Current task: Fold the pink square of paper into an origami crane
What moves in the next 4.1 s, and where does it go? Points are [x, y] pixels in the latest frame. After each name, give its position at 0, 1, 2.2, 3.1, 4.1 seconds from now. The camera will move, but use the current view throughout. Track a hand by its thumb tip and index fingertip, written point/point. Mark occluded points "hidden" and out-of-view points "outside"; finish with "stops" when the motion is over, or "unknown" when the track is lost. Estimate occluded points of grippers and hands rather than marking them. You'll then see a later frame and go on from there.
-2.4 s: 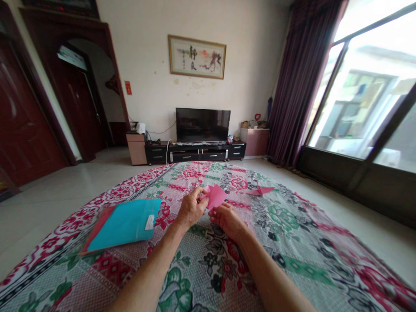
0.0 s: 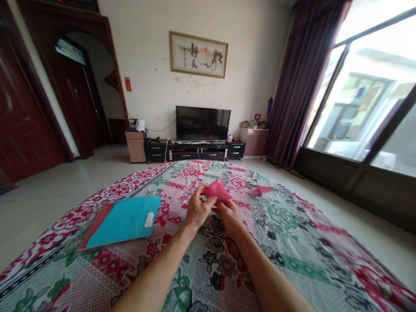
left hand: [215, 197]/[211, 187] [211, 201]/[215, 189] [211, 203]/[209, 210] [211, 203]/[212, 207] [212, 199]/[216, 197]

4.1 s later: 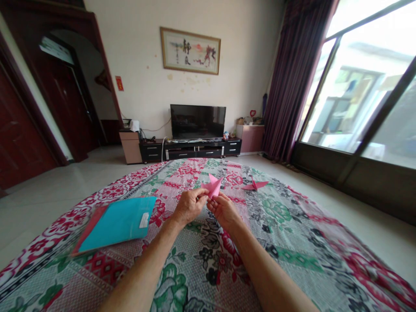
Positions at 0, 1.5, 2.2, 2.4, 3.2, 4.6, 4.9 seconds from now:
pink folded paper: [213, 186] [216, 188] [216, 188] [216, 187] [216, 195] stops
left hand: [207, 197]/[211, 194] [205, 199]/[212, 197] [207, 199]/[214, 194] [209, 200]/[214, 192] [207, 197]/[214, 184] [209, 194]/[212, 191] [209, 193]/[211, 189]

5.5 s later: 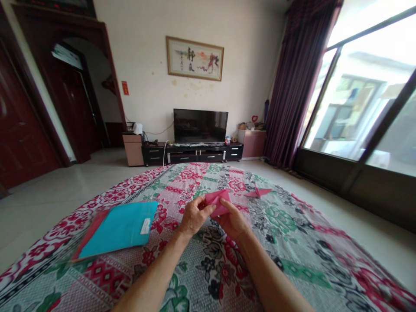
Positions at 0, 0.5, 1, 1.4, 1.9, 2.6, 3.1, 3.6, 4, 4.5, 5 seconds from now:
pink folded paper: [218, 202] [218, 206] [217, 208] [217, 208] [217, 209] [214, 214] [213, 214] [203, 197] [206, 199] stops
left hand: [215, 205]/[213, 200] [213, 208]/[213, 208] [213, 206]/[212, 210] [212, 207]/[205, 214] [212, 207]/[208, 213] [211, 209]/[205, 215] [211, 209]/[206, 214] [198, 195]/[197, 197] [202, 198]/[201, 199] [203, 200]/[202, 205] [204, 200]/[204, 201]
right hand: [221, 199]/[218, 200] [222, 200]/[220, 201] [222, 203]/[219, 202] [221, 202]/[219, 203] [222, 202]/[219, 202] [219, 203]/[216, 205] [219, 200]/[214, 203] [218, 200]/[218, 201] [213, 202]/[211, 204] [217, 202]/[219, 195] [214, 202]/[214, 200]

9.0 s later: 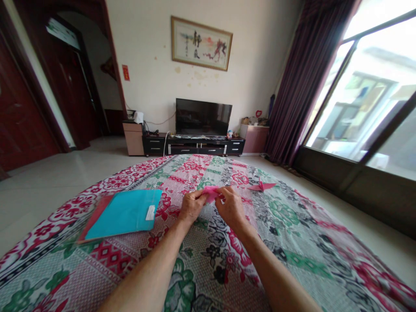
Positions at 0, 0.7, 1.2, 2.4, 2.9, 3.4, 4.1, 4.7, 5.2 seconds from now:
left hand: [208, 194]/[210, 199] [210, 194]/[213, 195] [210, 193]/[212, 194] [210, 196]/[215, 194] [213, 199]/[217, 196] [213, 201]/[218, 201] [215, 199]/[219, 200] [211, 194]/[213, 192] [212, 196]/[215, 193]

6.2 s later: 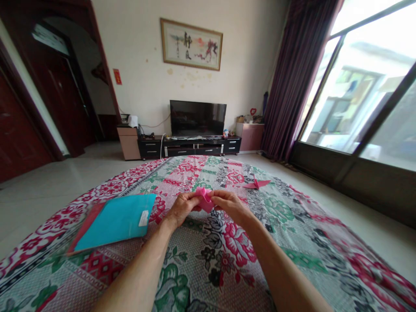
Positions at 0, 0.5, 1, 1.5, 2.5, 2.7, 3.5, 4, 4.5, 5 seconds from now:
left hand: [204, 199]/[208, 195] [203, 201]/[207, 197] [203, 200]/[207, 196] [203, 198]/[205, 196] [202, 197]/[205, 196] [202, 197]/[206, 195] [203, 194]/[208, 195] [204, 195]/[209, 196] [205, 196]/[208, 195] [197, 189]/[198, 191]

